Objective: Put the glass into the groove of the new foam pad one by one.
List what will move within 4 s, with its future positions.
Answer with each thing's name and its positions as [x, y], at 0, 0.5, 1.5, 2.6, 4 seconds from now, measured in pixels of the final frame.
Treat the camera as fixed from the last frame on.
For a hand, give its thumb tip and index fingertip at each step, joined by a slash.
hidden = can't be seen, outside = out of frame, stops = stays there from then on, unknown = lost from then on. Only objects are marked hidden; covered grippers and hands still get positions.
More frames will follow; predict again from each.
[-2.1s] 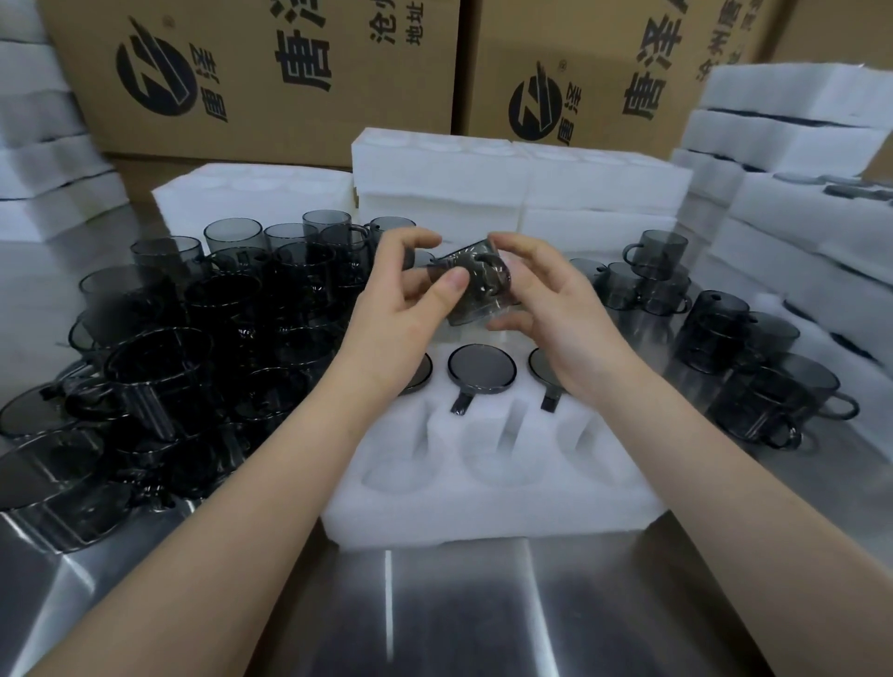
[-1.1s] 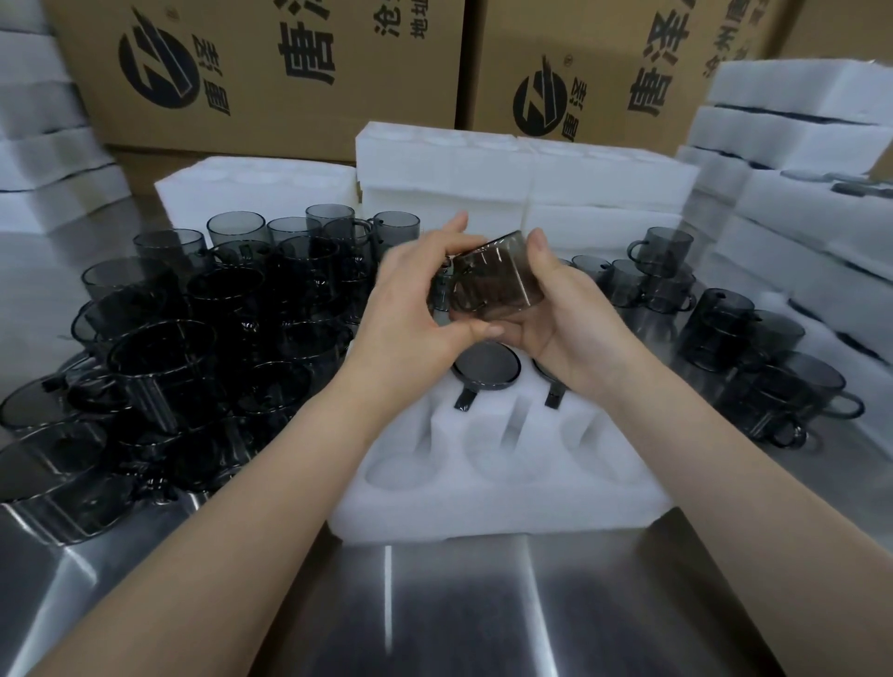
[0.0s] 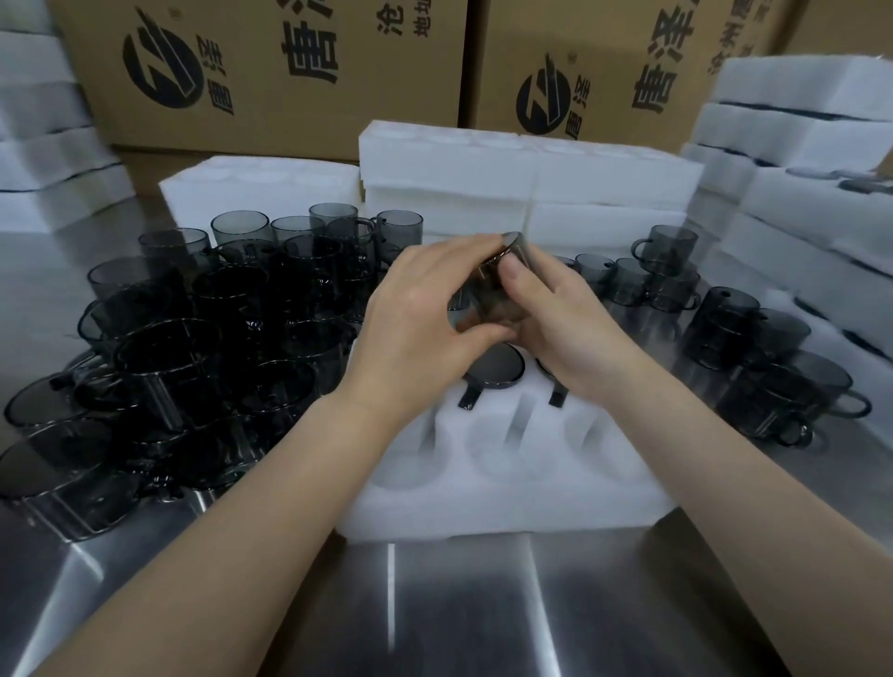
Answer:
smoky gray glass mug: [494, 282] [497, 281] [499, 276] [504, 284] [418, 418]
left hand: [505, 328]/[492, 237] [508, 321]/[486, 227] [510, 332]/[494, 215] [431, 276]/[442, 256] [402, 338]/[429, 312]
right hand: [498, 253]/[471, 243] [522, 224]/[475, 254] [522, 246]/[476, 248] [515, 227]/[501, 208] [365, 387]/[437, 383]

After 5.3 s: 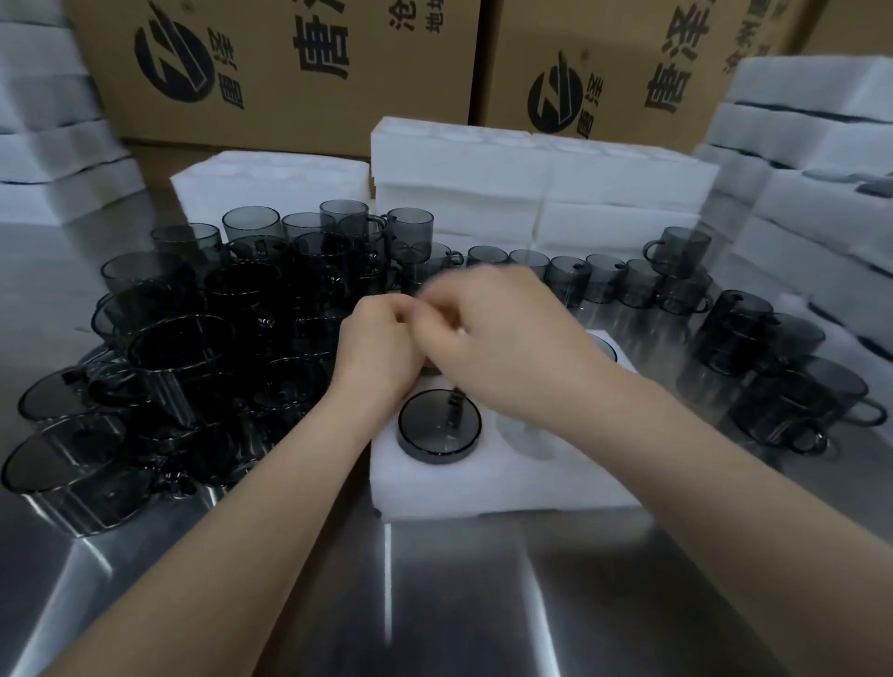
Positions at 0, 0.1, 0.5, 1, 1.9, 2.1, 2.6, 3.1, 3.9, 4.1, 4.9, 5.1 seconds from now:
smoky gray glass mug: [322, 264] [322, 264] [322, 266] [339, 269] [449, 279] [456, 283] [474, 289] [460, 284] [448, 260] [449, 267] [462, 284] [465, 282]
left hand: [416, 340]/[434, 341] [413, 336]/[412, 312] [404, 317]/[411, 300] [415, 337]/[422, 335] [492, 312]/[450, 245] [477, 324]/[462, 242] [495, 337]/[480, 241] [480, 327]/[459, 238] [479, 290]/[438, 225] [482, 294]/[447, 215] [492, 306]/[457, 240] [494, 303]/[463, 243]
right hand: [412, 310]/[419, 343] [364, 277]/[343, 257] [342, 283]/[333, 272] [350, 266]/[326, 253] [460, 297]/[457, 262] [443, 321]/[473, 275] [490, 243]/[516, 277] [443, 316]/[480, 281] [485, 257]/[487, 288] [484, 270]/[480, 299] [501, 245]/[527, 315] [511, 239]/[521, 318]

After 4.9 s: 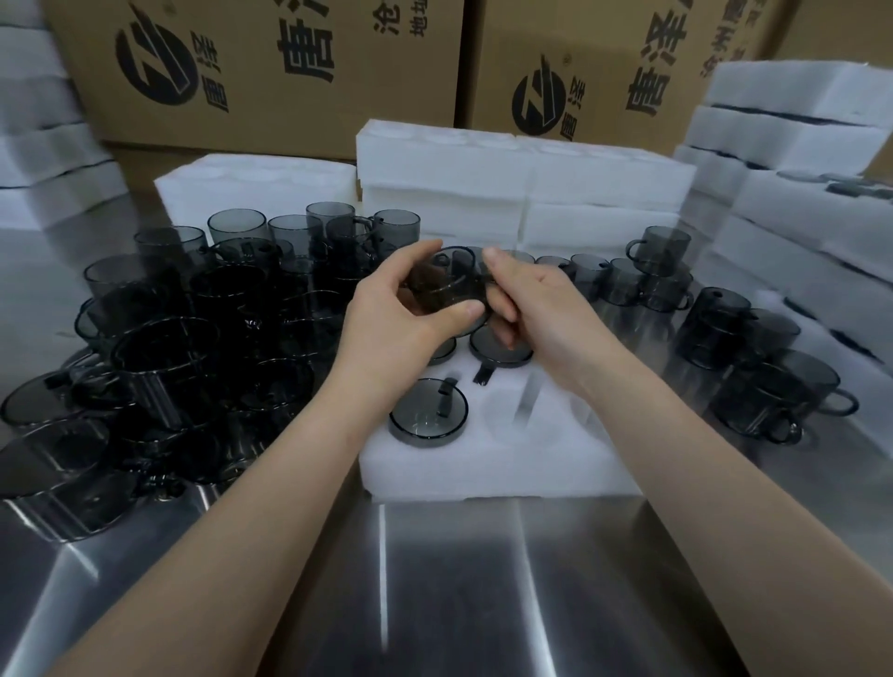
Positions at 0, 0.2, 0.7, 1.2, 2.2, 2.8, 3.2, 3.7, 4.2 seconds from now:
smoky gray glass mug: [448, 283] [450, 281] [463, 297] [448, 270] [463, 274] [464, 288] [471, 291] [474, 299] [483, 287]
left hand: [478, 305]/[443, 241] [479, 302]/[448, 243] [496, 305]/[456, 262] [461, 308]/[436, 242] [467, 320]/[461, 249] [493, 330]/[442, 221] [489, 332]/[475, 238] [498, 335]/[477, 236] [489, 338]/[497, 228]
right hand: [485, 244]/[512, 313] [495, 238]/[506, 316] [512, 220]/[510, 301] [479, 266]/[462, 227] [480, 279]/[473, 242] [446, 297]/[489, 260] [449, 277]/[459, 251] [484, 251]/[480, 263] [499, 235]/[447, 254]

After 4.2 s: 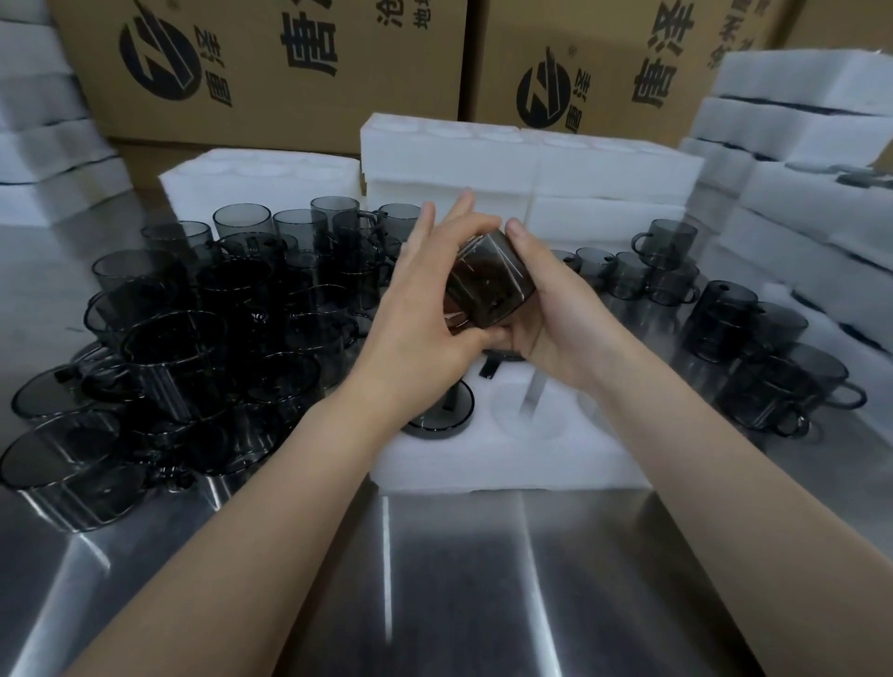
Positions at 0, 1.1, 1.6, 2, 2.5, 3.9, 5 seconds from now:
smoky gray glass mug: [488, 279] [484, 291] [496, 305] [511, 313] [544, 371] [532, 404] [527, 404]
left hand: [495, 331]/[503, 220] [514, 321]/[464, 200] [522, 351]/[512, 221] [535, 305]/[525, 227] [580, 406]/[562, 345] [568, 394]/[544, 332] [505, 293]/[474, 245]
right hand: [504, 227]/[452, 246] [478, 253]/[473, 236] [493, 246]/[486, 244] [514, 258]/[503, 254] [569, 249]/[555, 253] [514, 266]/[497, 262] [488, 275]/[499, 248]

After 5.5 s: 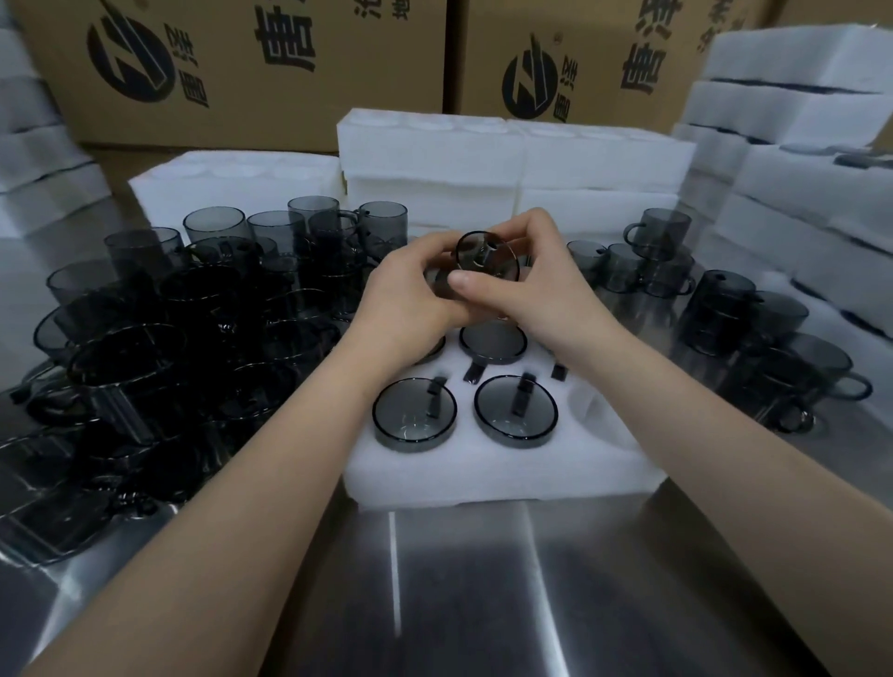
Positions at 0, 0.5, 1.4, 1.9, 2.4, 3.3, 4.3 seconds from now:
smoky gray glass mug: [477, 265] [485, 280] [485, 279] [462, 250] [463, 243] [456, 240] [479, 249]
left hand: [499, 310]/[486, 248] [506, 329]/[486, 255] [502, 315]/[491, 242] [478, 252]/[464, 211] [482, 265]/[456, 214] [458, 230]/[447, 219] [442, 215]/[448, 256]
right hand: [450, 278]/[490, 244] [490, 219]/[512, 250] [477, 226]/[514, 244] [496, 224]/[487, 263] [507, 232]/[509, 268] [498, 219]/[487, 252] [452, 263]/[490, 228]

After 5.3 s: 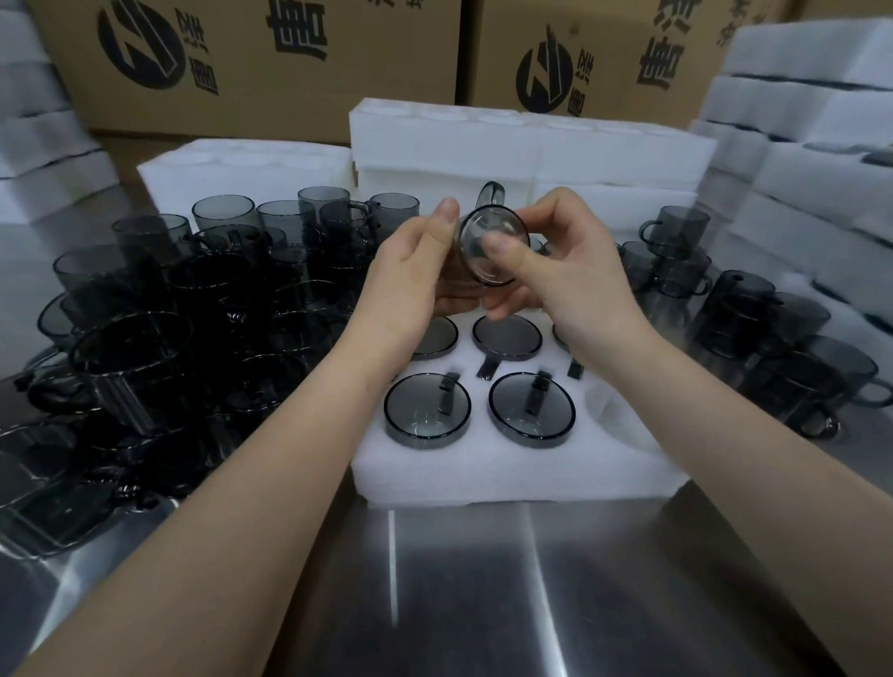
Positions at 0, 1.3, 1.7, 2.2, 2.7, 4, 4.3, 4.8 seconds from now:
smoky gray glass mug: [493, 243] [492, 254] [518, 253] [498, 270] [513, 269] [524, 283] [525, 278] [676, 353]
left hand: [450, 200]/[473, 246] [525, 289]/[510, 196] [529, 297]/[523, 189] [513, 303]/[496, 184] [514, 313]/[519, 195] [529, 318]/[531, 209] [550, 326]/[543, 204] [666, 397]/[709, 304]
right hand: [485, 239]/[519, 235] [512, 209]/[474, 200] [530, 201]/[470, 229] [489, 219]/[461, 247] [513, 202]/[468, 232] [513, 216]/[487, 214] [517, 225]/[489, 219] [607, 226]/[583, 233]

